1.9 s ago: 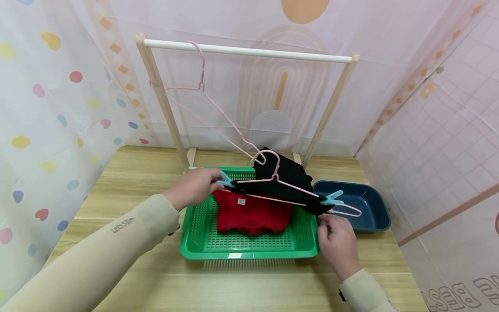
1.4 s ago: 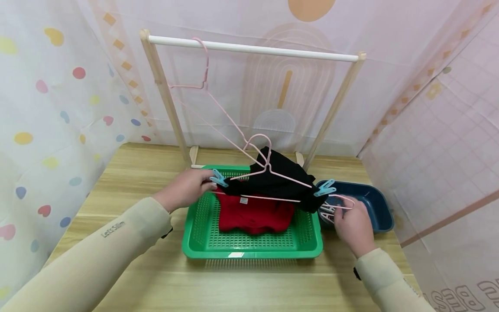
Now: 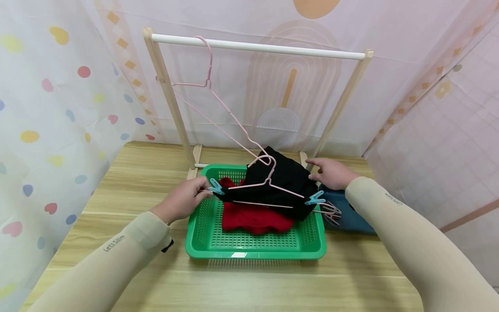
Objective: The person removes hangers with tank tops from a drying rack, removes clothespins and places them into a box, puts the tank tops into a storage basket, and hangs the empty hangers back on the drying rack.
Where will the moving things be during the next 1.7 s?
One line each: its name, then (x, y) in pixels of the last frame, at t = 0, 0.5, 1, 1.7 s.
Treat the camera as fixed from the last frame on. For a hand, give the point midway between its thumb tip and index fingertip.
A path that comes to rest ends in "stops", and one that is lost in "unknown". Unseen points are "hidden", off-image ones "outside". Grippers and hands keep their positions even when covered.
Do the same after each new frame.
right hand: (295, 168) (287, 168) (284, 168) unknown

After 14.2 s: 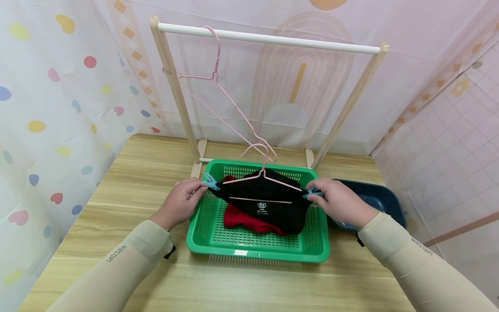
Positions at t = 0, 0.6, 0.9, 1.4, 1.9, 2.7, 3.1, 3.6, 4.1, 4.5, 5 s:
light blue clothespin: (313, 193) (313, 194) (313, 194) (313, 194) (313, 194) (315, 192) (316, 192) (316, 191) (317, 192) (320, 191) (329, 186)
right hand: (295, 194) (298, 195) (298, 194) (298, 195) (299, 194) (302, 192) (303, 191) (305, 192) (306, 192) (309, 191) (316, 187)

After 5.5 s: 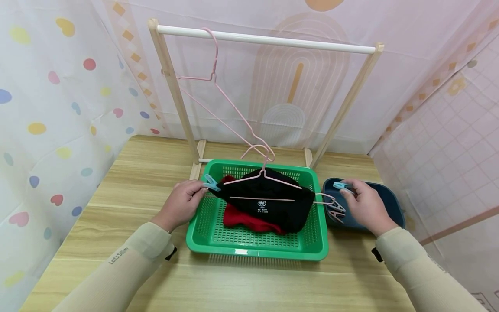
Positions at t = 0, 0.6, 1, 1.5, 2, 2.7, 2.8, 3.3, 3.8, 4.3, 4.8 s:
light blue clothespin: (340, 185) (346, 199) (346, 207) (344, 207) (344, 209) (344, 212) (344, 212) (345, 214) (342, 216) (341, 221) (341, 221)
dark blue plastic box: (382, 203) (382, 203) (382, 203) (366, 204) stops
right hand: (328, 187) (333, 198) (333, 204) (331, 206) (332, 209) (333, 212) (333, 212) (332, 215) (332, 215) (333, 215) (331, 209)

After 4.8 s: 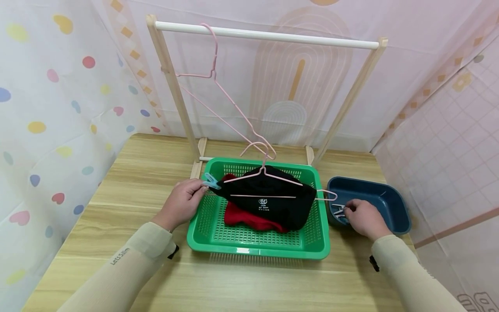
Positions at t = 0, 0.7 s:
right hand: (332, 207) (309, 186)

